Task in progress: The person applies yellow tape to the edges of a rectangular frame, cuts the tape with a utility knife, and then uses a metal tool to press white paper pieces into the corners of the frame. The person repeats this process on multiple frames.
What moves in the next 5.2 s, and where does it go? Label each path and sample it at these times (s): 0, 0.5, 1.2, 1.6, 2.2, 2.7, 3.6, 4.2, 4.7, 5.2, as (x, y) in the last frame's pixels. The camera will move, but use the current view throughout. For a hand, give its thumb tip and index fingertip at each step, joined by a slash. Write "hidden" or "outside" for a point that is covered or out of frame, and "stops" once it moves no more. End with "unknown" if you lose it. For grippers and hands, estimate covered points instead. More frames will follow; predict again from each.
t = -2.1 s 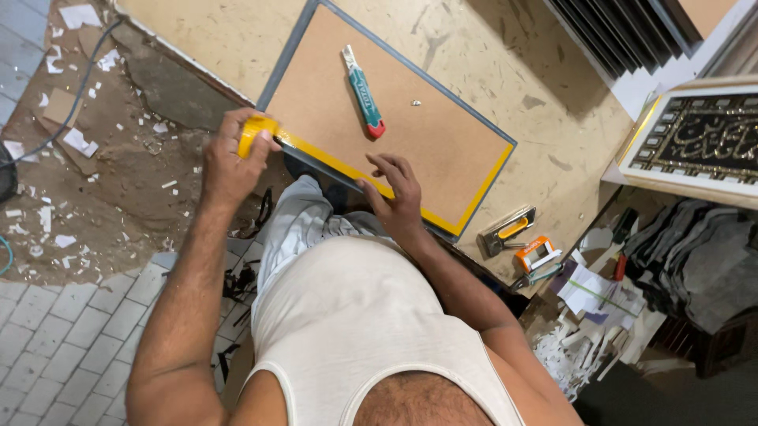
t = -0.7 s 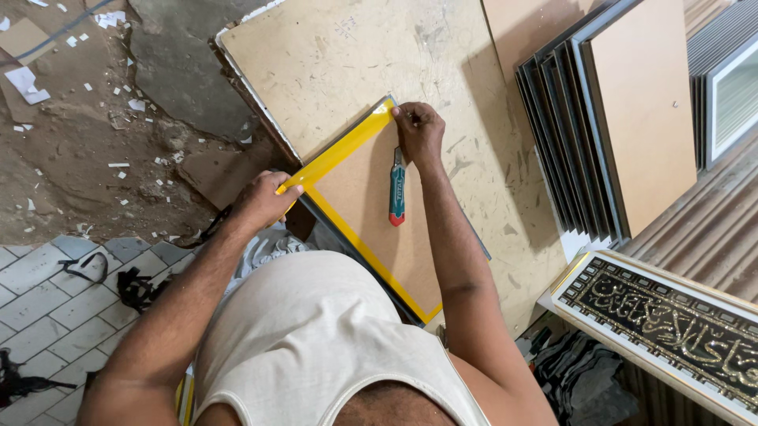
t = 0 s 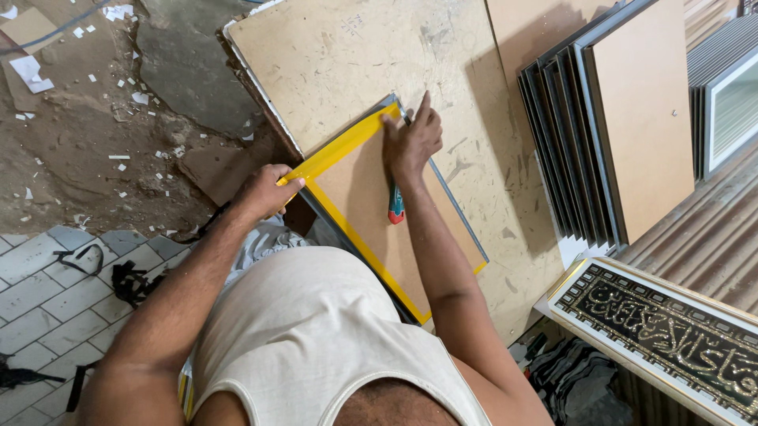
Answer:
roll of yellow tape: (283, 189) (281, 190) (281, 190) (280, 188) (272, 178) (277, 172) (281, 165) (439, 235) (423, 161) (423, 162)
teal and red utility knife: (396, 201) (397, 170) (323, 207) (322, 209) (384, 214) stops
left hand: (302, 180)/(295, 180) (300, 181)/(291, 183) (297, 183)/(292, 180) (293, 185)/(287, 186) (299, 185)/(278, 166) (308, 179)/(292, 162) (313, 174)/(298, 154) (443, 249)/(455, 224) (426, 173)/(424, 158) (425, 167)/(421, 158)
right hand: (377, 118)/(427, 91) (365, 173)/(411, 153) (321, 222)/(328, 208) (320, 222)/(330, 209) (334, 197)/(326, 179) (364, 131)/(356, 121) (332, 187)/(337, 164) (450, 241)/(456, 245) (496, 279)/(495, 281) (496, 275)/(495, 277)

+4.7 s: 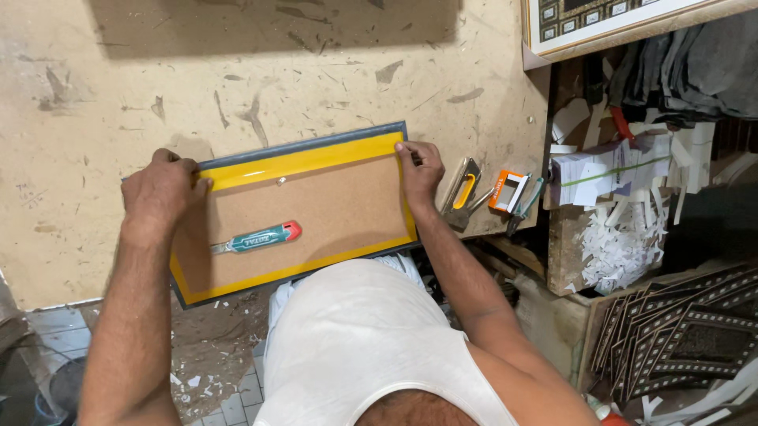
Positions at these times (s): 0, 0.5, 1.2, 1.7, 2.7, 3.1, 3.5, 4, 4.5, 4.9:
roll of yellow tape: (193, 181) (208, 168) (138, 175) (75, 182) (117, 186) (122, 182) (116, 183) (108, 185) (113, 185) (99, 182)
teal and red utility knife: (258, 238) (258, 238) (258, 238) (258, 238) (258, 238) (258, 238) (240, 243) (160, 227) (170, 222) (184, 224)
left hand: (209, 185)/(195, 173) (214, 169)/(205, 165) (200, 171)/(198, 167) (92, 199)/(94, 183) (110, 203)/(111, 189) (113, 198)/(112, 188) (111, 203)/(97, 192) (98, 206)/(102, 189) (104, 204)/(108, 189) (82, 199)/(75, 185)
right hand: (399, 144)/(403, 143) (400, 134)/(405, 134) (319, 176)/(364, 132) (310, 167)/(354, 127) (279, 165)/(334, 133) (83, 261)/(116, 185) (210, 268)/(211, 241) (103, 251)/(122, 235) (103, 250)/(125, 245) (115, 257)/(137, 245)

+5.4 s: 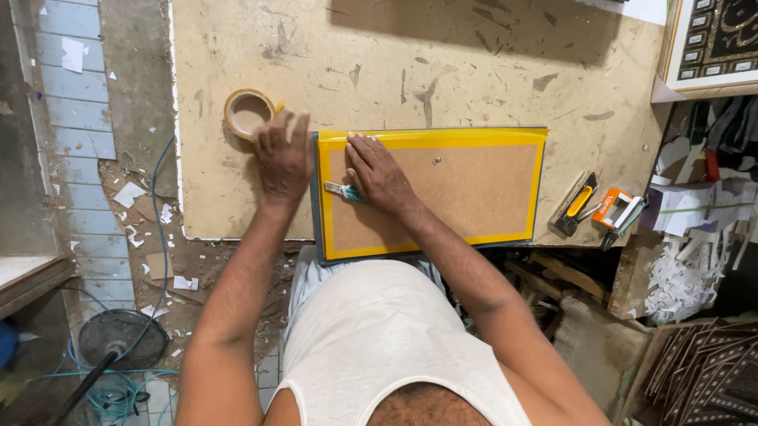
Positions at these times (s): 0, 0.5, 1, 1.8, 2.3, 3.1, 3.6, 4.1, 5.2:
rectangular picture frame with brown backing: (429, 193) (427, 192) (436, 193) (431, 194) (440, 190) (461, 202) (516, 215) (544, 207) (495, 223)
teal and red utility knife: (351, 193) (351, 193) (351, 193) (351, 193) (433, 187) (613, 147) stops
white paper corner piece: hidden hidden hidden hidden hidden (725, 160) (706, 173) (661, 184) (660, 227)
left hand: (304, 135)/(303, 113) (361, 149)/(359, 141) (372, 143)/(365, 138) (375, 149)/(365, 142) (528, 214)/(495, 188) (515, 261)/(535, 231) (634, 219)/(645, 211) (696, 199)/(704, 182) (615, 244)/(649, 214)
right hand: (347, 170)/(349, 143) (496, 151)/(500, 138) (500, 136)/(502, 132) (604, 145)/(610, 148) (678, 217)/(680, 217) (718, 165)/(716, 161) (720, 193)/(723, 190) (635, 183)/(648, 177) (660, 235)/(677, 222)

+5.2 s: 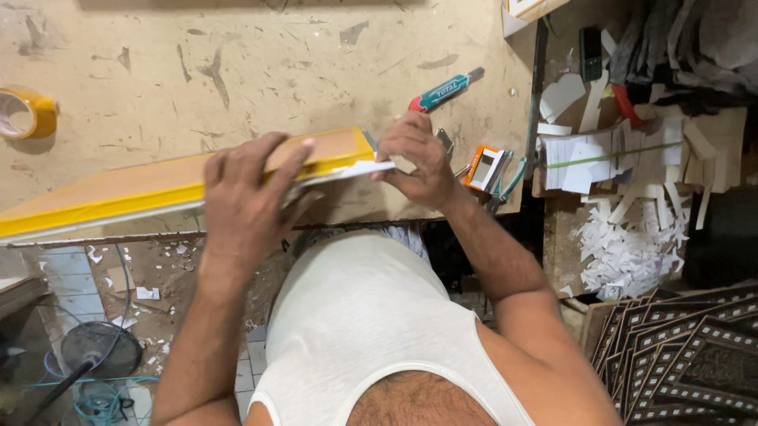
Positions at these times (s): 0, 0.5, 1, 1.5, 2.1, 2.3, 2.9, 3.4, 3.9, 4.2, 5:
rectangular picture frame with brown backing: (178, 189) (216, 197) (211, 202) (205, 205) (201, 208) (200, 207) (204, 207) (205, 309) (277, 258) (355, 204) (121, 388)
metal staple gun with yellow grip: (444, 144) (444, 144) (444, 144) (403, 183) (382, 179) (381, 176) (425, 143) stops
white paper corner piece: (361, 169) (352, 167) (353, 168) (355, 168) (351, 163) (348, 161) (335, 179) hidden hidden hidden hidden
white paper corner piece: hidden hidden hidden hidden hidden hidden hidden hidden (574, 93) (577, 86) (511, 54)
left hand: (301, 197)/(295, 152) (272, 238)/(276, 200) (356, 187)/(350, 169) (354, 188)/(348, 172) (354, 186)/(347, 170) (349, 186)/(344, 164) (144, 274)/(102, 279) outside unknown
right hand: (366, 180)/(381, 161) (365, 187)/(358, 177) (384, 193)/(372, 173) (409, 196)/(407, 180) (365, 190)/(383, 184) (361, 187)/(378, 183) (336, 192)/(328, 170) (330, 189)/(302, 170) (560, 98)/(578, 81) (552, 103)/(570, 88) (556, 69)/(553, 56)

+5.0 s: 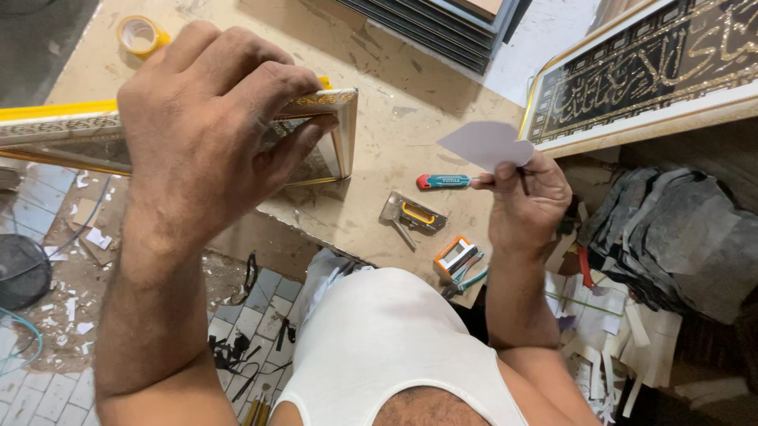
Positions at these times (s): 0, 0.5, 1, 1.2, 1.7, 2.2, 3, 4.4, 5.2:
rectangular picture frame with brown backing: (154, 136) (121, 134) (117, 160) (164, 222) (250, 211) (243, 171) (238, 172) (227, 187) (304, 178)
metal staple gun with yellow grip: (413, 215) (413, 215) (413, 215) (413, 215) (413, 215) (413, 215) (389, 235) (422, 217) (422, 217)
white paper corner piece: hidden hidden hidden hidden (276, 92) (228, 61) hidden hidden hidden
white paper corner piece: (486, 144) (328, 94) (330, 141) (342, 229) (341, 271) (359, 224) (360, 224) hidden hidden
left hand: (318, 127)/(300, 85) (314, 103)/(281, 50) (317, 164)/(300, 127) (312, 257)/(308, 220) (270, 314)/(283, 264) (359, 248)/(356, 215) (362, 238)/(355, 225) (257, 222)/(237, 218) (298, 183)/(284, 181)
right hand: (509, 166)/(511, 159) (359, 122)/(379, 102) (328, 163)/(354, 136) (324, 258)/(345, 217) (360, 268)/(359, 266) (372, 235)/(365, 226) (383, 247)/(400, 243) (371, 236)/(358, 212) (531, 231)/(539, 224)

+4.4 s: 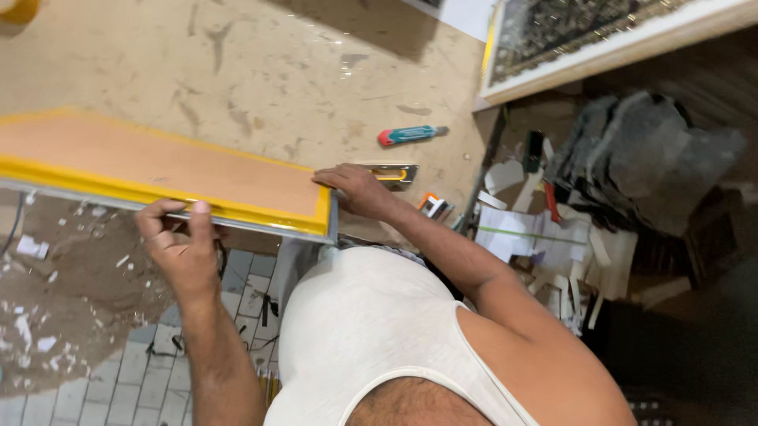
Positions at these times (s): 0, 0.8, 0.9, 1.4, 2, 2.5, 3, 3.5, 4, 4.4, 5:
rectangular picture frame with brown backing: (154, 172) (246, 150) (238, 149) (135, 121) (149, 106) (155, 101) (145, 105) (189, 113) (166, 109) (130, 101) (161, 104)
white paper corner piece: hidden (512, 170) (514, 170) (508, 168) (352, 141) (340, 133) (341, 139) hidden hidden hidden hidden
white paper corner piece: hidden hidden hidden hidden (513, 167) (513, 167) (513, 167) (513, 167) (511, 165) (512, 150) (364, 121)
left hand: (201, 208)/(176, 207) (239, 157)/(221, 156) (262, 163)/(244, 158) (339, 166)/(336, 148) (334, 151)/(331, 115) (324, 131)/(332, 108) (322, 137)/(329, 119) (330, 152)/(333, 127) (324, 149)/(328, 128) (319, 144)/(324, 122) (330, 139)/(333, 102)
right hand: (336, 203)/(318, 178) (499, 173)/(507, 165) (491, 181)/(508, 171) (502, 174)/(498, 173) (370, 165)/(381, 159) (348, 152)/(357, 148) (347, 156)/(356, 152) (401, 237)/(415, 235) (485, 176)/(495, 169) (510, 160)/(513, 158) (343, 157)/(353, 153)

